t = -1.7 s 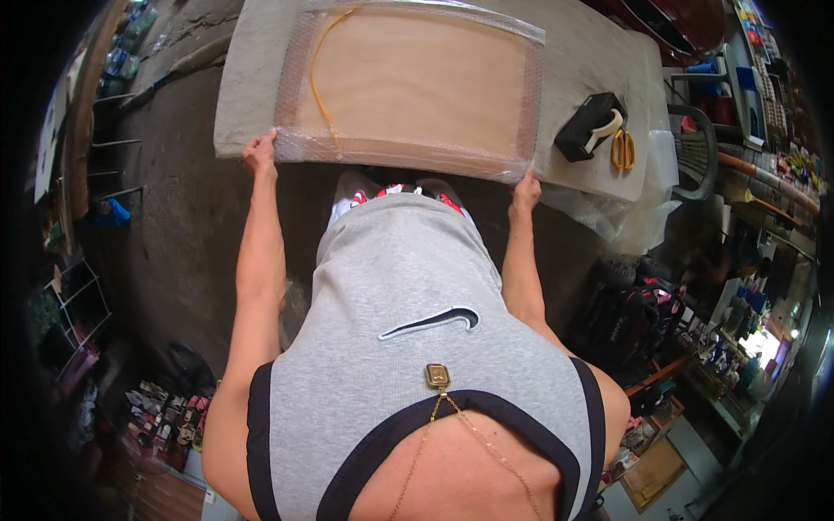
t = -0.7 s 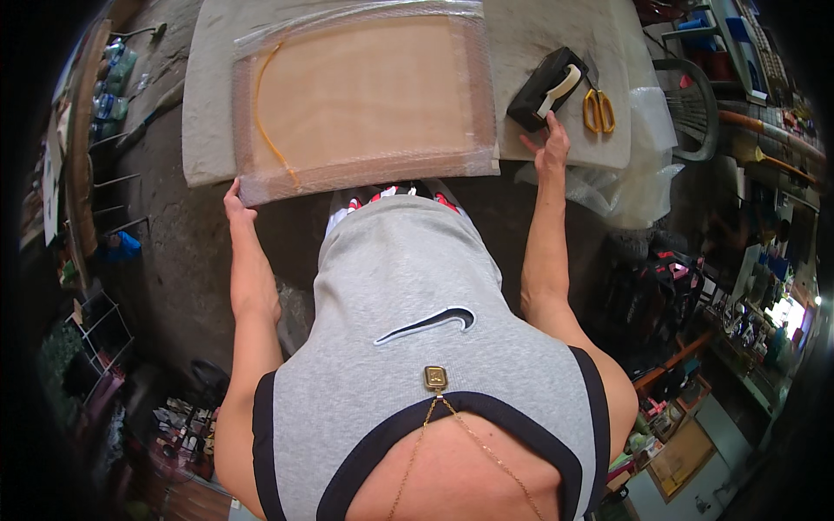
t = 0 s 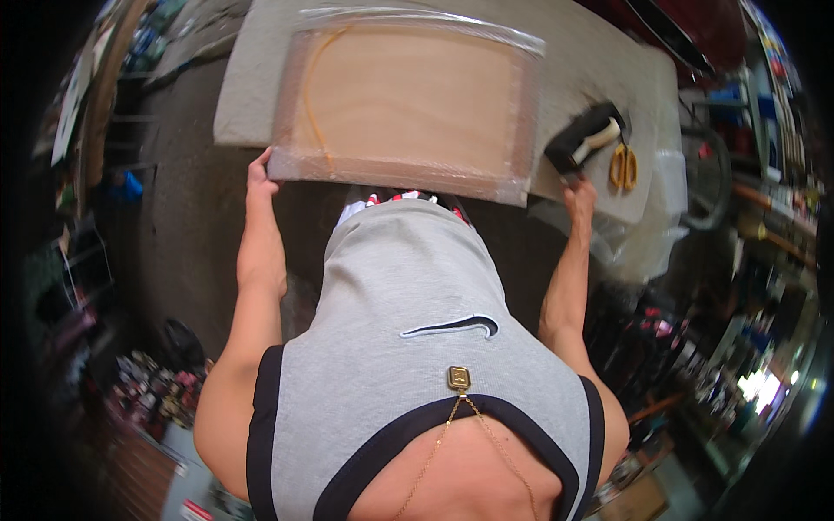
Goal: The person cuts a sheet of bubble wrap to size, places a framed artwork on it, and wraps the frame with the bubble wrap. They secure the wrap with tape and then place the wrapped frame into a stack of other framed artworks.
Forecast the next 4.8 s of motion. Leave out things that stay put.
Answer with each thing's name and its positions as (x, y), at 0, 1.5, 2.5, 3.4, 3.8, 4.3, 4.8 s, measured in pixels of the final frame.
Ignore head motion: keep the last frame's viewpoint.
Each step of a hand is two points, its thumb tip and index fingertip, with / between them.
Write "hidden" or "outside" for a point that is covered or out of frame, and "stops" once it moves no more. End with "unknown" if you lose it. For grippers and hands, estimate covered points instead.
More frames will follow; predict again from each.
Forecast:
bubble-wrapped framed artwork: (409, 102) (381, 94) (400, 94) (412, 105) (406, 104) (406, 102) (400, 99)
piece of clear tape: (566, 181) (286, 149) (291, 149) hidden hidden hidden hidden
piece of clear tape: hidden hidden hidden hidden hidden (561, 172) (429, 133)
left hand: (268, 148)/(276, 147) (283, 153)/(289, 153) (295, 149)/(305, 144) (270, 144)/(276, 159) (265, 144)/(269, 160) (267, 143)/(272, 159) (265, 153)/(283, 153)
right hand: (564, 180)/(571, 182) (287, 148)/(288, 143) (286, 152)/(275, 135) (599, 168)/(597, 177) (582, 155)/(573, 153) (558, 174)/(560, 175) (429, 143)/(433, 135)

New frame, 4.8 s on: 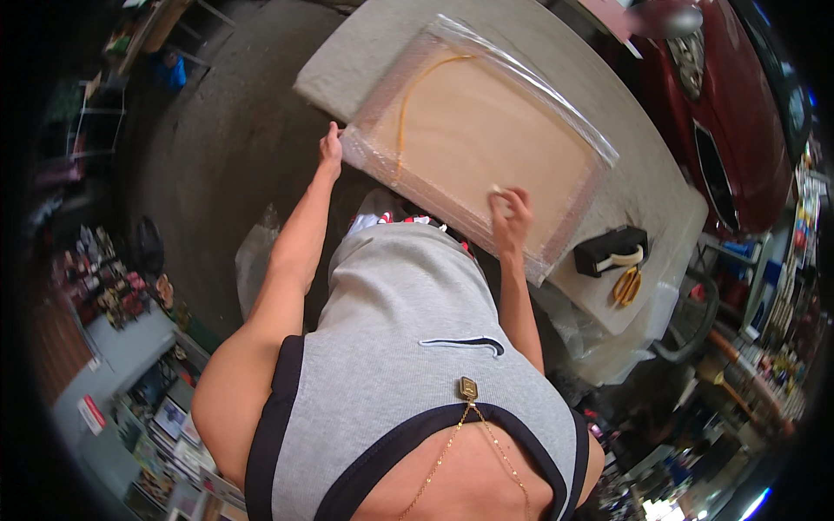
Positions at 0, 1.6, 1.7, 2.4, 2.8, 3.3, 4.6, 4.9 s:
bubble-wrapped framed artwork: (476, 141) (487, 147) (488, 147) (489, 140) (489, 151) (500, 161) (185, 24) (108, 140)
piece of clear tape: (495, 190) (350, 151) (350, 150) hidden hidden hidden hidden hidden
left hand: (332, 122)/(346, 131) (355, 148)/(367, 154) (353, 145)/(365, 152) (358, 137)/(352, 154) (349, 147)/(345, 162) (345, 146)/(339, 165) (238, 244)/(244, 249) (258, 257)/(261, 262)
right hand: (491, 198)/(497, 194) (350, 146)/(353, 119) (353, 143)/(359, 115) (409, 118)/(413, 120) (406, 112)/(410, 118) (478, 64)/(469, 80) outside (89, 112)/(103, 91)

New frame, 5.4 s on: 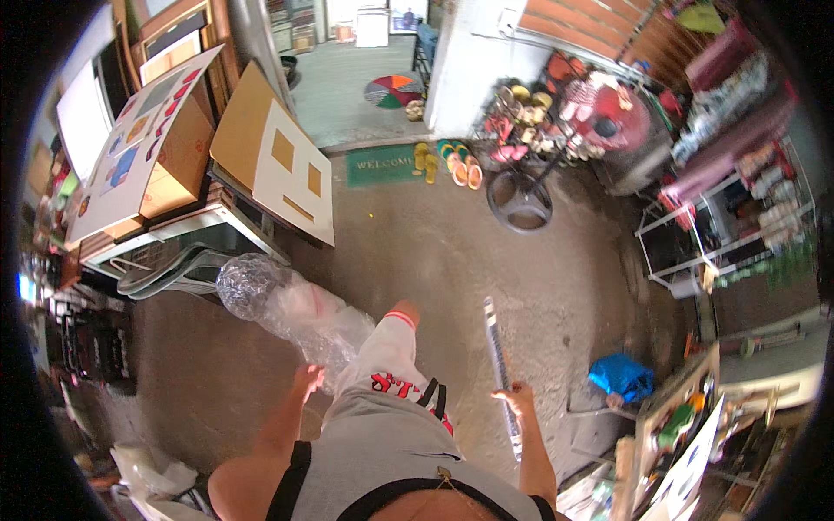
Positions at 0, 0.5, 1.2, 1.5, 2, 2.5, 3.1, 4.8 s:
bubble-wrapped framed artwork: (503, 375) (466, 266) (411, 139) (397, 117) (382, 83) (376, 59) (390, 35) (457, 14)
left hand: (323, 368)/(321, 377) (336, 284)/(335, 287) (304, 185)/(304, 192) (310, 138)/(310, 143) (293, 56)/(293, 60) (307, 53)/(308, 54) outside outside
right hand: (492, 395)/(507, 390) (474, 289)/(481, 294) (423, 154)/(425, 159) (407, 129)/(408, 132) (387, 92)/(387, 97) (374, 63)/(374, 68) (379, 36)/(381, 38) (457, 12)/(456, 16)

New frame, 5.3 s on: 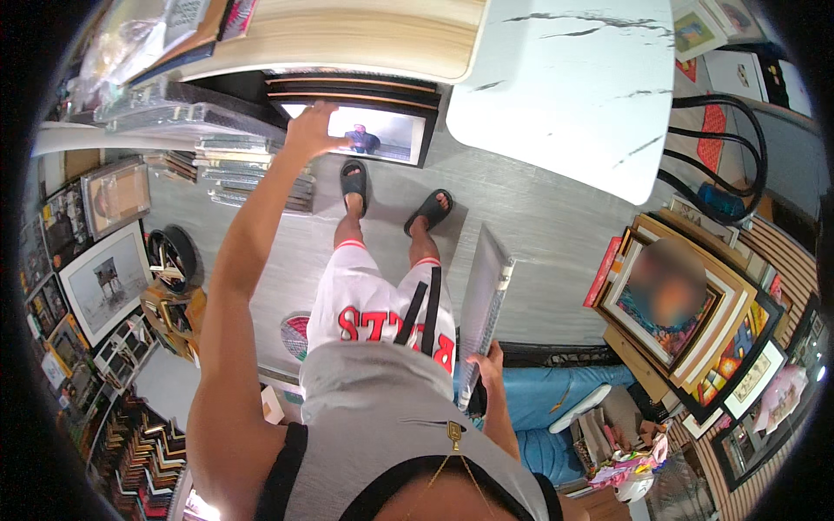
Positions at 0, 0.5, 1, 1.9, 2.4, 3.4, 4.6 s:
bubble-wrapped framed artwork: (485, 306) (493, 297) (505, 302) (514, 299) (512, 301) (503, 215) (379, 141)
stack of black picture frames: (357, 125) (364, 119) (365, 122) (363, 120) (353, 146) (350, 169) (329, 178)
left hand: (347, 145)/(333, 106) (351, 112)/(355, 71) (355, 114)/(356, 75) (361, 117)/(357, 83) (344, 151)/(350, 119) (339, 188)/(346, 159) (347, 199)/(357, 170)
right hand: (467, 359)/(477, 344) (483, 369)/(494, 352) (506, 364)/(523, 357) (545, 348)/(544, 336) (547, 346)/(545, 334) (550, 257)/(556, 240) (390, 147)/(396, 139)

